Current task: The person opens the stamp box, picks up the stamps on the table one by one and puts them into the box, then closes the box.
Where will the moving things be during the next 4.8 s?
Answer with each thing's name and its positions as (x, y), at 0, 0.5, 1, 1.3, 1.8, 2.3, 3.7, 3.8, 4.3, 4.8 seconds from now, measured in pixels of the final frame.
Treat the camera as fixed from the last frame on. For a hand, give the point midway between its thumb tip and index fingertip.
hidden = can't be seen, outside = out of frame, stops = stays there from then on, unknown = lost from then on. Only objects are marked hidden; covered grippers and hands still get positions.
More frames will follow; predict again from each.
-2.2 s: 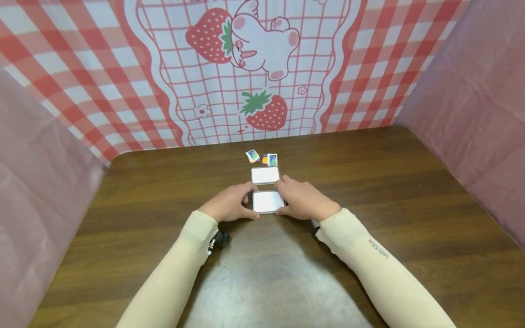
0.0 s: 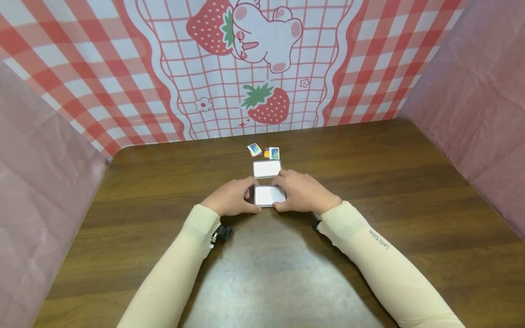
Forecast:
left hand: (265, 199) (266, 199) (265, 199) (264, 195) (265, 201) (266, 200) (262, 189) (260, 189) (264, 195) (272, 195)

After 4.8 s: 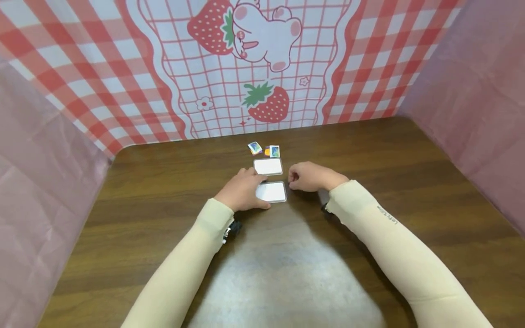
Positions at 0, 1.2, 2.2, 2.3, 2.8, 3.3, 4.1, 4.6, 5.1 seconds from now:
clear plastic box lid: (271, 192) (269, 195) (270, 191) (270, 190) (271, 189) (273, 189) (290, 171) (316, 163) (315, 165)
left hand: (273, 192) (273, 197) (275, 191) (275, 191) (261, 195) stops

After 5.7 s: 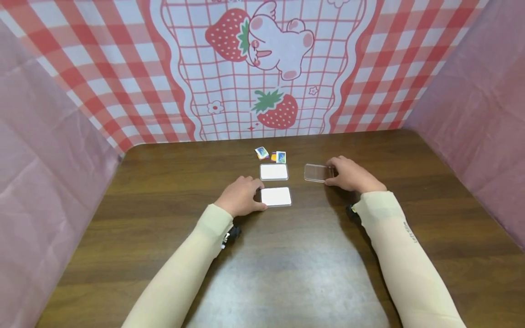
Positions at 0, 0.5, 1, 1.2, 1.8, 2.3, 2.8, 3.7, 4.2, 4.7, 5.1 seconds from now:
left hand: (270, 197) (267, 176) stops
right hand: (330, 174) (329, 174) (329, 173) (330, 173) (288, 172) (279, 172) (282, 173) (282, 173) (282, 172) (285, 170) (286, 172)

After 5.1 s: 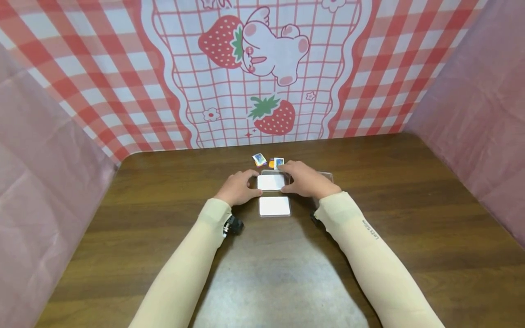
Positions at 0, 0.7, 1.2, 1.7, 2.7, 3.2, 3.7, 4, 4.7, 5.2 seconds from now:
clear plastic box lid: (276, 179) (284, 173) (309, 180) (325, 203) stops
left hand: (266, 182) (264, 189) (270, 205) (270, 207) stops
right hand: (284, 178) (296, 176) (320, 181) (336, 203) (333, 204) (336, 201) (303, 185) (298, 187) (303, 185) (305, 183)

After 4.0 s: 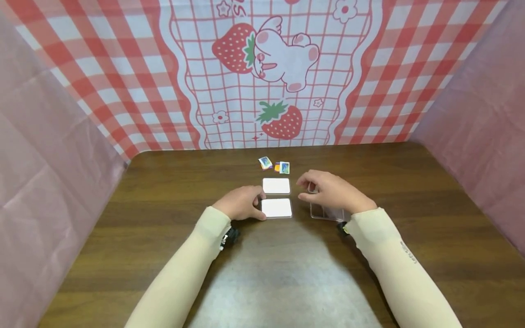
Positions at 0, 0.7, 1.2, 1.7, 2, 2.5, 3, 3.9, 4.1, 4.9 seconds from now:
right hand: (303, 191) (308, 189) (310, 188) (312, 188) (313, 188) (314, 178) (304, 168) (291, 166) stops

